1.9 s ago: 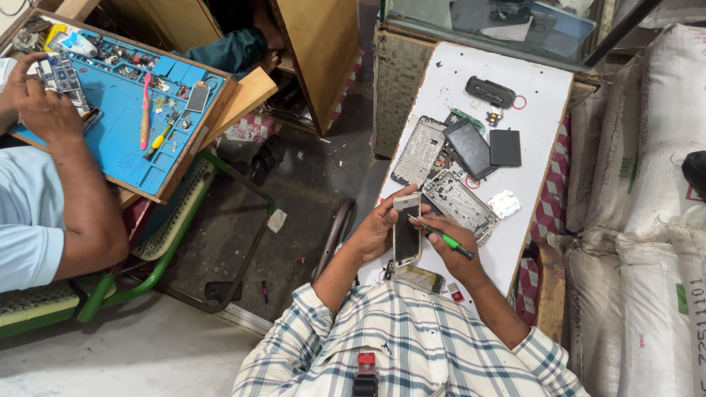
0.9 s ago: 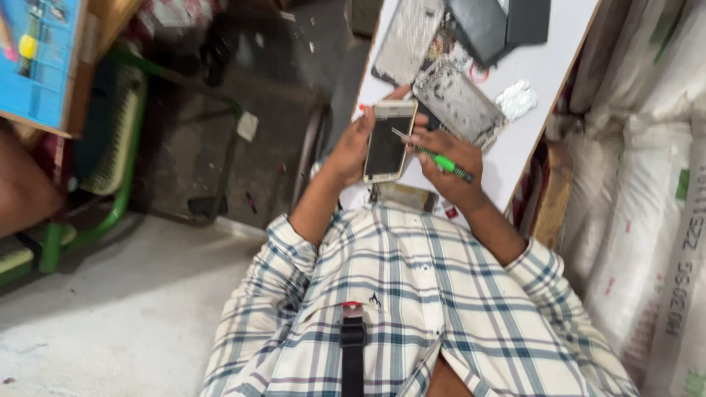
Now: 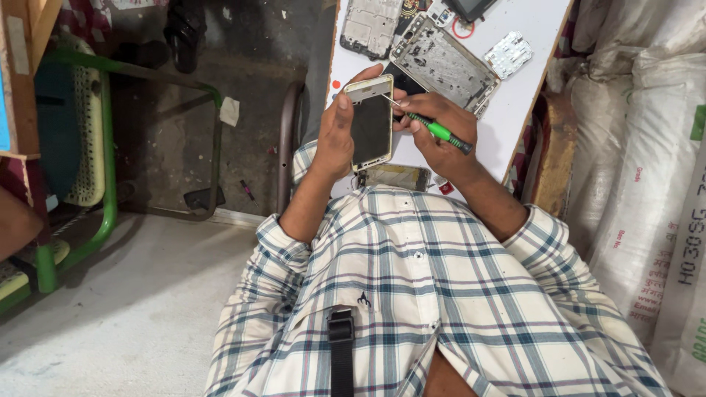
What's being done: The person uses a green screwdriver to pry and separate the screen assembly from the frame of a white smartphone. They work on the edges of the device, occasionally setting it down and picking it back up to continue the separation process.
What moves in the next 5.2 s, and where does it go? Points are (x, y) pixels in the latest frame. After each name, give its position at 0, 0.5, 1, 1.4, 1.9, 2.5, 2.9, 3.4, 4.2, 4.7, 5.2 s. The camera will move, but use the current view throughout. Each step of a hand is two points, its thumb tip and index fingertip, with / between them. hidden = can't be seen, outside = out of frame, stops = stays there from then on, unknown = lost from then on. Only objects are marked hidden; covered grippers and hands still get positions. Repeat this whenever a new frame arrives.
white smartphone frame: (370, 124) (371, 124) (371, 122) (371, 120) (368, 121) (366, 122) (369, 121) (375, 124) (383, 133) (387, 134) (375, 122)
green screwdriver: (435, 129) (441, 126) (442, 127) (441, 129) (442, 131) (438, 132) (445, 126) (461, 108) (469, 101) (465, 99) (462, 113)
left hand: (338, 95)/(378, 68) (341, 94)/(378, 72) (341, 92)/(384, 83) (337, 90)/(385, 87) (334, 87)/(384, 94) (333, 91)/(386, 92) (342, 93)/(385, 92) (352, 101)/(386, 96) (366, 109)/(402, 111) (371, 110)/(404, 116) (347, 87)/(397, 100)
right hand: (411, 120)/(403, 108) (420, 114)/(411, 105) (421, 113)/(413, 105) (420, 115)/(412, 105) (420, 117)/(413, 105) (414, 119)/(409, 106) (420, 116)/(413, 106) (439, 108)/(426, 101) (448, 102)/(434, 108) (448, 103)/(432, 114) (441, 109)/(430, 106)

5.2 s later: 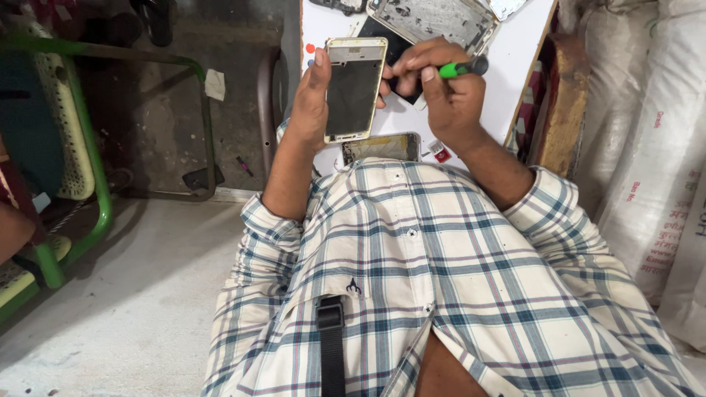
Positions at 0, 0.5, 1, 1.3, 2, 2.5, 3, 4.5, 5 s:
white smartphone frame: (353, 90) (376, 106) (385, 107) (335, 88) (330, 90) (333, 93) (335, 89) (343, 93) (346, 94)
green screwdriver: (449, 71) (425, 94) (424, 103) (415, 131) (611, 20) (603, 76) (406, 107) (408, 110) (411, 113)
left hand: (315, 53)/(377, 63) (353, 75)/(389, 58) (353, 82)/(387, 62) (273, 61)/(345, 37) (271, 63)/(350, 47) (278, 66)/(351, 47) (289, 65)/(341, 27) (305, 57)/(348, 46) (309, 58)/(345, 56)
right hand: (424, 69)/(412, 67) (390, 84)/(399, 74) (394, 91)/(403, 85) (389, 120)/(397, 114) outside (606, 49)/(572, 18) (371, 87)/(370, 75) (372, 83)/(366, 78) (369, 86)/(367, 81)

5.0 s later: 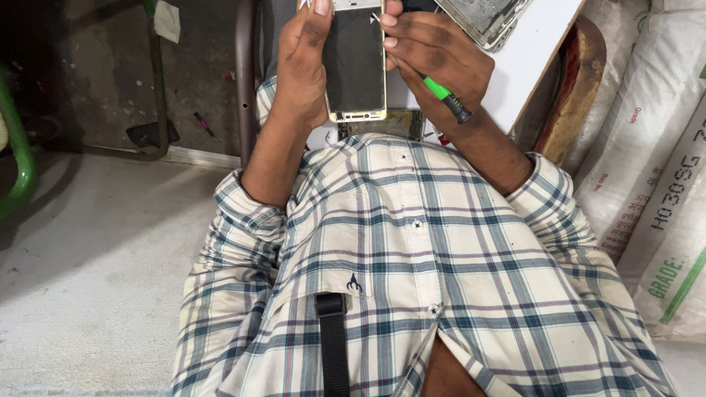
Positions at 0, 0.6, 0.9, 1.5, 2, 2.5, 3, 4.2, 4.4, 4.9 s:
white smartphone frame: (355, 55) (361, 55) (362, 55) (361, 57) (364, 59) (365, 57) (367, 59) (356, 96) (349, 106) (361, 79)
green screwdriver: (431, 85) (449, 77) (446, 77) (442, 70) (443, 74) (441, 69) (445, 69) (430, 102) (422, 106) (440, 94)
left hand: (317, 4)/(358, 9) (324, 11)/(346, 22) (323, 14)/(344, 25) (323, 14)/(338, 41) (328, 17)/(342, 42) (332, 17)/(329, 53) (331, 20)/(331, 52) (326, 52)/(349, 52) (318, 72)/(348, 67) (331, 36)/(371, 27)
right hand: (385, 48)/(388, 42) (399, 47)/(403, 36) (393, 51)/(402, 33) (392, 43)/(398, 29) (399, 40)/(400, 30) (398, 34)/(397, 23) (402, 39)/(403, 28) (391, 80)/(393, 58) (392, 96)/(385, 80) (407, 117)/(423, 30)

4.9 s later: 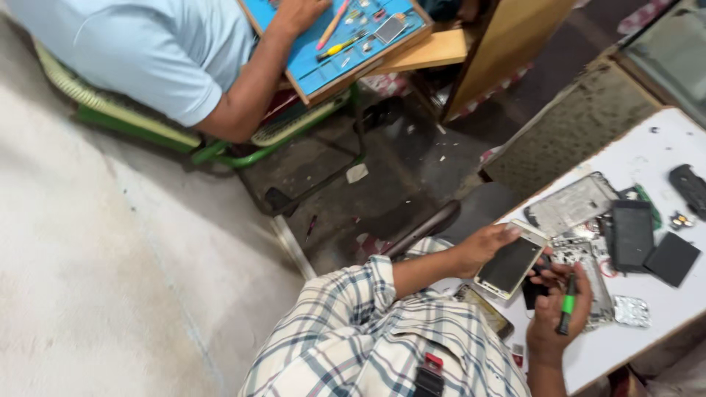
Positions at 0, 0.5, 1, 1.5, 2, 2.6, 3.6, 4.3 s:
white smartphone frame: (511, 260) (509, 259) (511, 257) (505, 253) (510, 256) (511, 255) (518, 244) (520, 245)
green screwdriver: (568, 301) (556, 288) (533, 288) (536, 292) (537, 289) (537, 290) (546, 282) (547, 282)
left hand: (517, 230)/(536, 244) (517, 228)/(539, 240) (507, 220)/(544, 234) (501, 208)/(541, 228) (514, 218)/(550, 223) (515, 220)/(548, 223) (519, 210)/(545, 216) (523, 215)/(547, 220)
right hand: (544, 296)/(575, 266) (544, 290)/(583, 265) (526, 276)/(537, 262) (525, 278)/(536, 261) (522, 274)/(532, 255) (524, 276)/(532, 257) (536, 267)/(547, 254) (538, 266)/(548, 253)

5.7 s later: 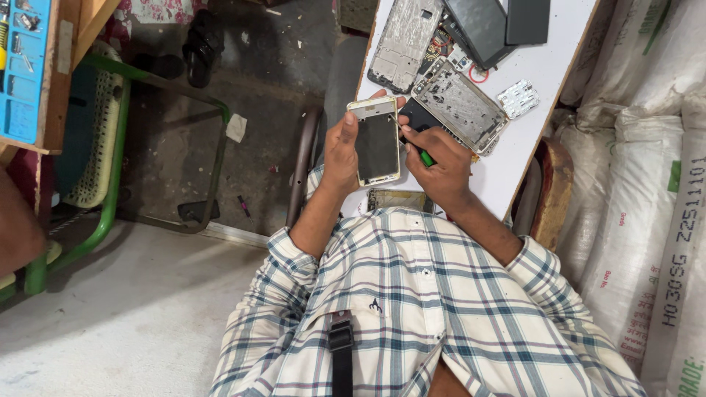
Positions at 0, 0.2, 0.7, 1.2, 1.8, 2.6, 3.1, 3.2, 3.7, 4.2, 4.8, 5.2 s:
white smartphone frame: (376, 141) (377, 142) (378, 140) (376, 140) (379, 142) (376, 142) (378, 143) (380, 143) (377, 143) (380, 145) (370, 153) (370, 157)
green screwdriver: (424, 156) (423, 156) (423, 153) (422, 154) (421, 159) (423, 157) (423, 157) (423, 156) (423, 156) (421, 159) (410, 147) (416, 166)
left hand: (348, 113)/(383, 92) (350, 114)/(384, 92) (354, 115)/(385, 93) (352, 117)/(383, 94) (356, 118)/(389, 97) (350, 115)/(385, 96) (356, 118)/(389, 99) (357, 119)/(390, 101) (349, 114)/(385, 96) (358, 118)/(384, 115) stops
right hand: (409, 146)/(405, 127) (408, 145)/(404, 127) (408, 143)/(405, 125) (408, 144)/(404, 124) (406, 146)/(402, 130) (408, 146)/(404, 129) (408, 146)/(405, 127) (408, 145)/(405, 126) (408, 145)/(405, 127) (405, 148)/(403, 134) (412, 157)/(406, 144) (422, 158)/(423, 145)

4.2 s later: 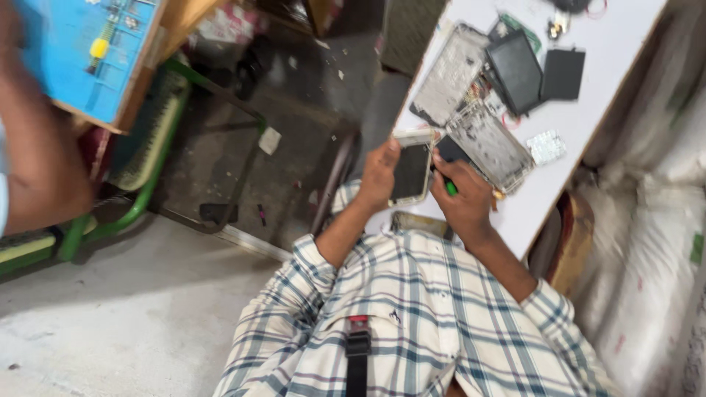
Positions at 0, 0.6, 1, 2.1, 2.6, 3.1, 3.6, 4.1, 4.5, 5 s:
white smartphone frame: (410, 169) (402, 174) (401, 178) (399, 206) (429, 156) (391, 153) (388, 144) (390, 143) stops
green screwdriver: (449, 185) (440, 173) (443, 191) (458, 197) (481, 186) (477, 196) (465, 192) (469, 189) (465, 190) (459, 192)
left hand: (394, 141)/(417, 142) (379, 140)/(418, 138) (379, 137)/(420, 139) (424, 165)/(418, 182) (404, 189)/(421, 162) (408, 159)/(413, 155) (403, 151)/(421, 137) (407, 151)/(421, 137) stops
right hand: (435, 174)/(435, 160) (440, 183)/(436, 170) (449, 184)/(452, 172) (436, 183)/(435, 181) (466, 169)/(457, 180) (466, 183)/(451, 172) (446, 176)/(446, 162) (443, 175)/(444, 167) (441, 176)/(441, 165) (438, 177)/(437, 163)

